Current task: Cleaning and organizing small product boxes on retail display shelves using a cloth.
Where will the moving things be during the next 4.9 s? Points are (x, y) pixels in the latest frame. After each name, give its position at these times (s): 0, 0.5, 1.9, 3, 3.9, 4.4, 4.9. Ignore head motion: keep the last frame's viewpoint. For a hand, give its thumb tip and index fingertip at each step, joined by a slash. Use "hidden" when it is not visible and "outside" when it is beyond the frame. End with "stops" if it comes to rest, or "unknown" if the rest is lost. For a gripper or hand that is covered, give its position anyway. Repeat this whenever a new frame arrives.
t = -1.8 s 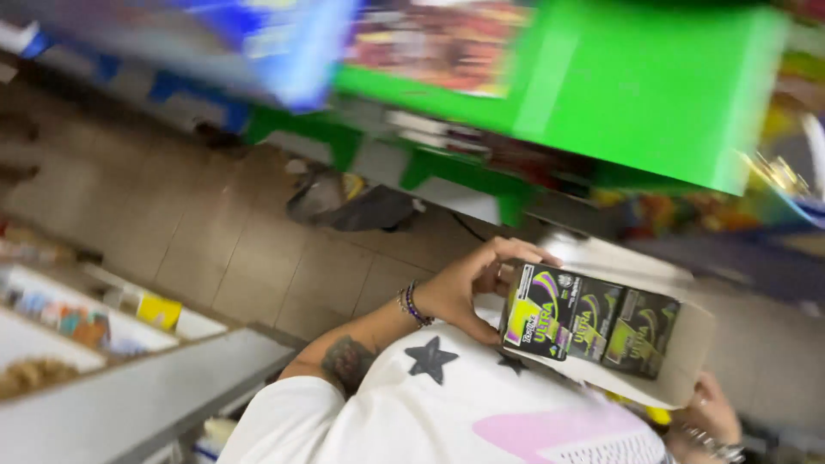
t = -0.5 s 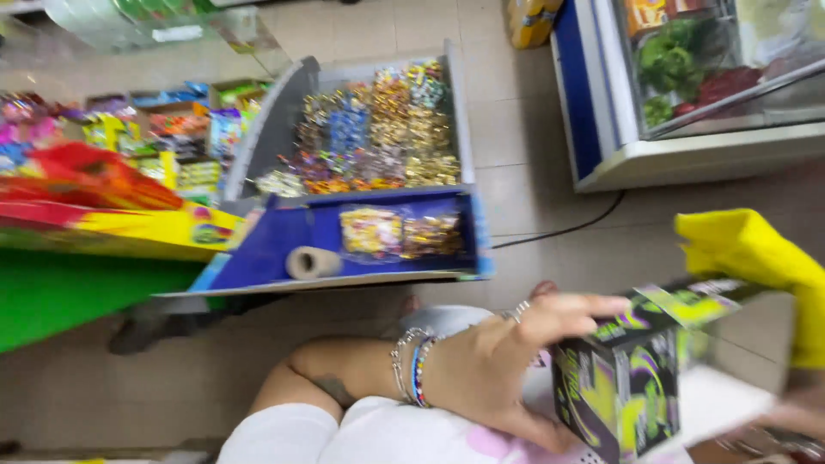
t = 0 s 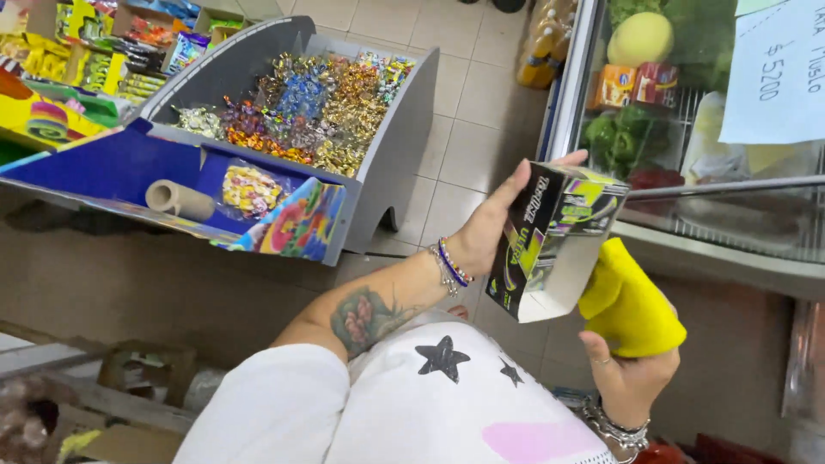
black Topline Ultra display box: (554, 242) (668, 208) outside outside outside outside outside
yellow cleaning cloth: (629, 303) (793, 244) outside outside outside outside outside
black and green gum pack: hidden (654, 210) outside outside outside outside outside
black and green gum pack: hidden (636, 240) outside outside outside outside outside
left hand: (529, 165)/(582, 156) (665, 121)/(730, 139) outside outside outside outside outside
right hand: (593, 338)/(642, 301) (752, 271)/(801, 256) outside outside outside outside outside

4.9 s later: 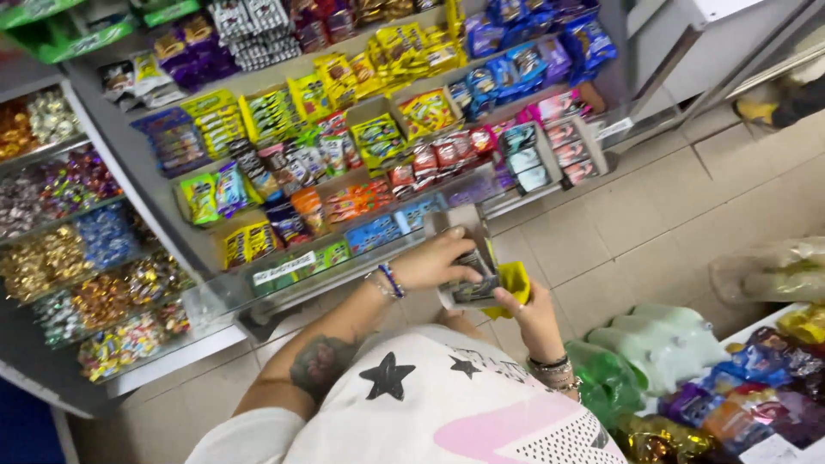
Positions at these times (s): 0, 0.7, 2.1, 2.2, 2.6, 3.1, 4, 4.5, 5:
black Topline Ultra display box: (467, 255) (505, 200) (495, 166) (492, 175) (508, 185) (508, 219) (531, 217) (524, 210) (513, 203)
yellow cleaning cloth: (511, 286) (549, 226) (608, 186) (522, 176) (493, 193) (521, 194) (550, 202) (558, 201) (568, 199)
black and green gum pack: (472, 268) (501, 178) hidden hidden (417, 208) stops
black and green gum pack: (474, 290) (490, 192) hidden hidden hidden hidden hidden hidden hidden
left hand: (484, 284)/(470, 260) (504, 200)/(486, 169) (439, 121)/(476, 101) (454, 123)/(491, 102) (482, 124)/(517, 142) (490, 178)/(502, 185) (519, 166)/(545, 155) (514, 167)/(536, 155) (493, 158)/(513, 144)
right hand: (481, 290)/(493, 289) (529, 222)/(532, 231) (602, 234)/(607, 206) (535, 230)/(545, 222) (509, 231)/(504, 224) (514, 220)/(510, 207) (533, 213)/(529, 217) (526, 219)/(523, 213) (497, 252)/(509, 259)

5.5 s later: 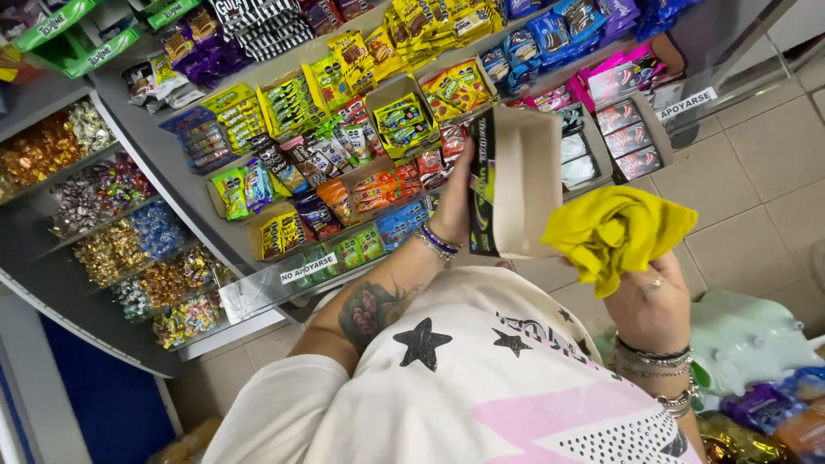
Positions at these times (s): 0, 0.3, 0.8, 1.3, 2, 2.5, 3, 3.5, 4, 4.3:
black Topline Ultra display box: (516, 183) (480, 179) (489, 198) (517, 218) (526, 216) (522, 213) (528, 248) (556, 232) (580, 230) (581, 234)
yellow cleaning cloth: (616, 232) (652, 228) (623, 227) (578, 245) (547, 254) (508, 280) hidden hidden hidden (579, 233)
left hand: (471, 143)/(516, 151) (437, 136)/(482, 135) (477, 162)/(497, 112) (531, 204)/(543, 151) (526, 168)/(539, 123) (486, 156)/(520, 122) (535, 179)/(564, 171) (559, 188)/(591, 188) (558, 186)/(592, 185) (565, 181)/(593, 178)
right hand: (625, 262)/(617, 220) (656, 252)/(682, 282) (631, 238)/(641, 206) (624, 236)/(577, 190) (556, 249)/(534, 217) (544, 280)/(506, 281) (569, 243)/(552, 256) (536, 273)/(531, 276) (524, 279)/(507, 274) (596, 243)/(572, 227)

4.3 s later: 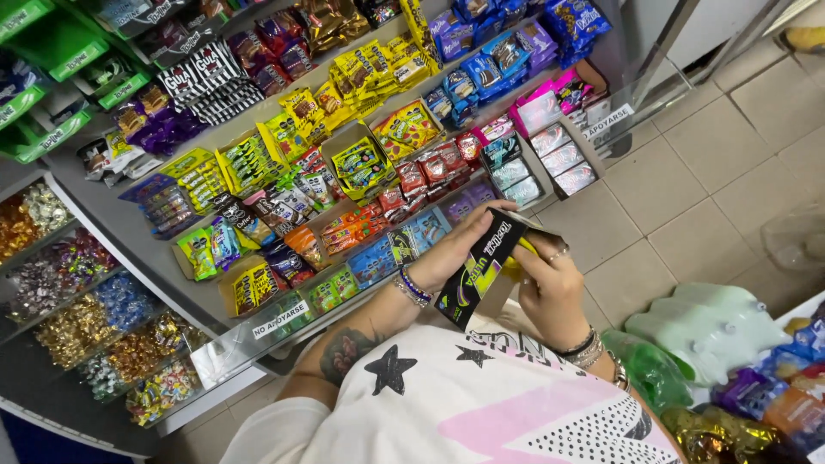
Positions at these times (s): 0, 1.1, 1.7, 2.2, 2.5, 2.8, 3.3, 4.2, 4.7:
black Topline Ultra display box: (492, 264) (469, 199) (452, 194) stops
yellow cleaning cloth: (518, 255) (595, 256) (579, 245) (501, 246) (476, 256) (485, 252) (475, 298) (504, 275) (501, 275)
black and green gum pack: (401, 245) (401, 245) (407, 242) (407, 234) (401, 258) (418, 266) (425, 266) (460, 281) (421, 238)
left hand: (493, 212)/(521, 205) (461, 192)/(430, 174) (421, 262)/(397, 218) (426, 260)/(399, 201) (431, 294)/(406, 189) (422, 306)/(433, 196) (427, 306)/(440, 202) (479, 326)/(464, 213) (457, 280)/(424, 164)
right hand: (536, 263)/(510, 251) (624, 255)/(610, 234) (603, 240)/(597, 227) (511, 249)/(495, 228) (474, 259)/(462, 240) (477, 263)/(470, 240) (476, 286)/(491, 285) (482, 265)/(497, 273) (488, 274)/(487, 264)

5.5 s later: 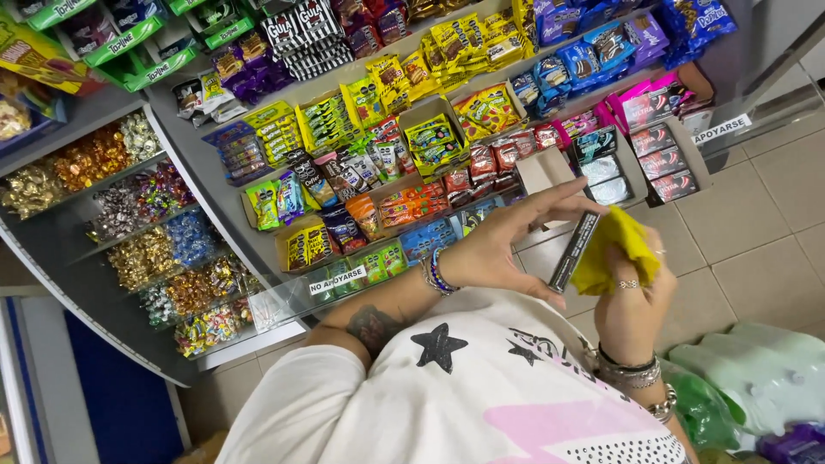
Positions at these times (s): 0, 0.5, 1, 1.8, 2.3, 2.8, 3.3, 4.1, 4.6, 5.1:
yellow cleaning cloth: (615, 251) (553, 298) (692, 314) (720, 331) (688, 301) (623, 267) (616, 264) (635, 279) (611, 292) (681, 308)
black and green gum pack: (575, 251) (584, 254) (542, 200) (555, 209) stops
black and green gum pack: (470, 222) (470, 222) (470, 222) (470, 222) (470, 222) (466, 224) (557, 215) (735, 297) (777, 305) outside
left hand: (563, 309)/(587, 179) (566, 298)/(603, 207) (544, 225)/(560, 182) (547, 233)/(561, 177) (483, 213)/(483, 180) (477, 250)/(465, 204) (519, 255)/(528, 182) (583, 303)/(622, 215) (591, 284)/(613, 207) (645, 322)/(686, 239)
right hand: (618, 250)/(612, 227) (623, 252)/(549, 249) (755, 282)/(706, 296) (774, 307)/(718, 317) (727, 278)/(693, 281) (625, 254)/(642, 239) (599, 255)/(612, 242) (624, 281)/(634, 254) (600, 304)/(596, 281) (636, 331)/(663, 302)

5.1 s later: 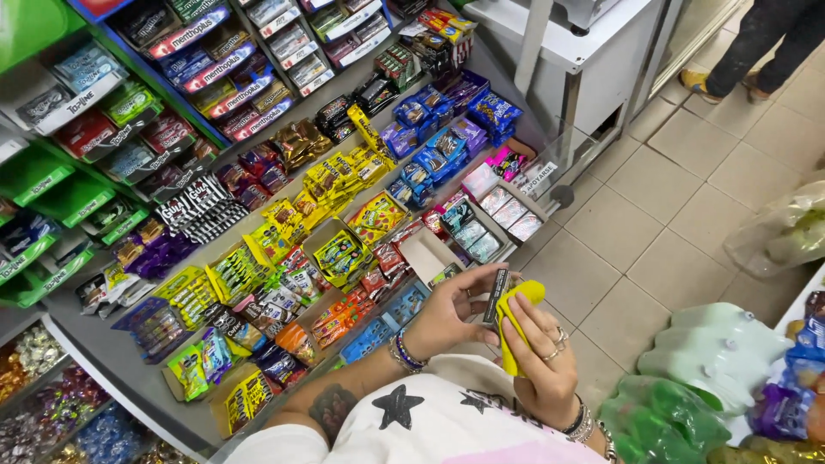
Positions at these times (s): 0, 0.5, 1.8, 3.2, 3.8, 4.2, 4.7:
yellow cleaning cloth: (518, 320) (557, 300) (536, 272) (495, 314) (505, 361) (565, 342) (559, 340)
black and green gum pack: (498, 299) (538, 313) (518, 297) (453, 307) (480, 306) (432, 260) (443, 267)
left hand: (495, 341)/(507, 267) (534, 336)/(543, 272) (519, 316)/(517, 258) (472, 352)/(453, 270) (492, 349)/(475, 267) (433, 267)/(435, 246) (432, 279)/(440, 260)
right hand: (499, 352)/(504, 321) (522, 348)/(543, 295) (514, 328)/(526, 272) (508, 290)/(486, 284) (520, 307)/(498, 332) (580, 302)/(575, 326) (570, 301)/(564, 320)

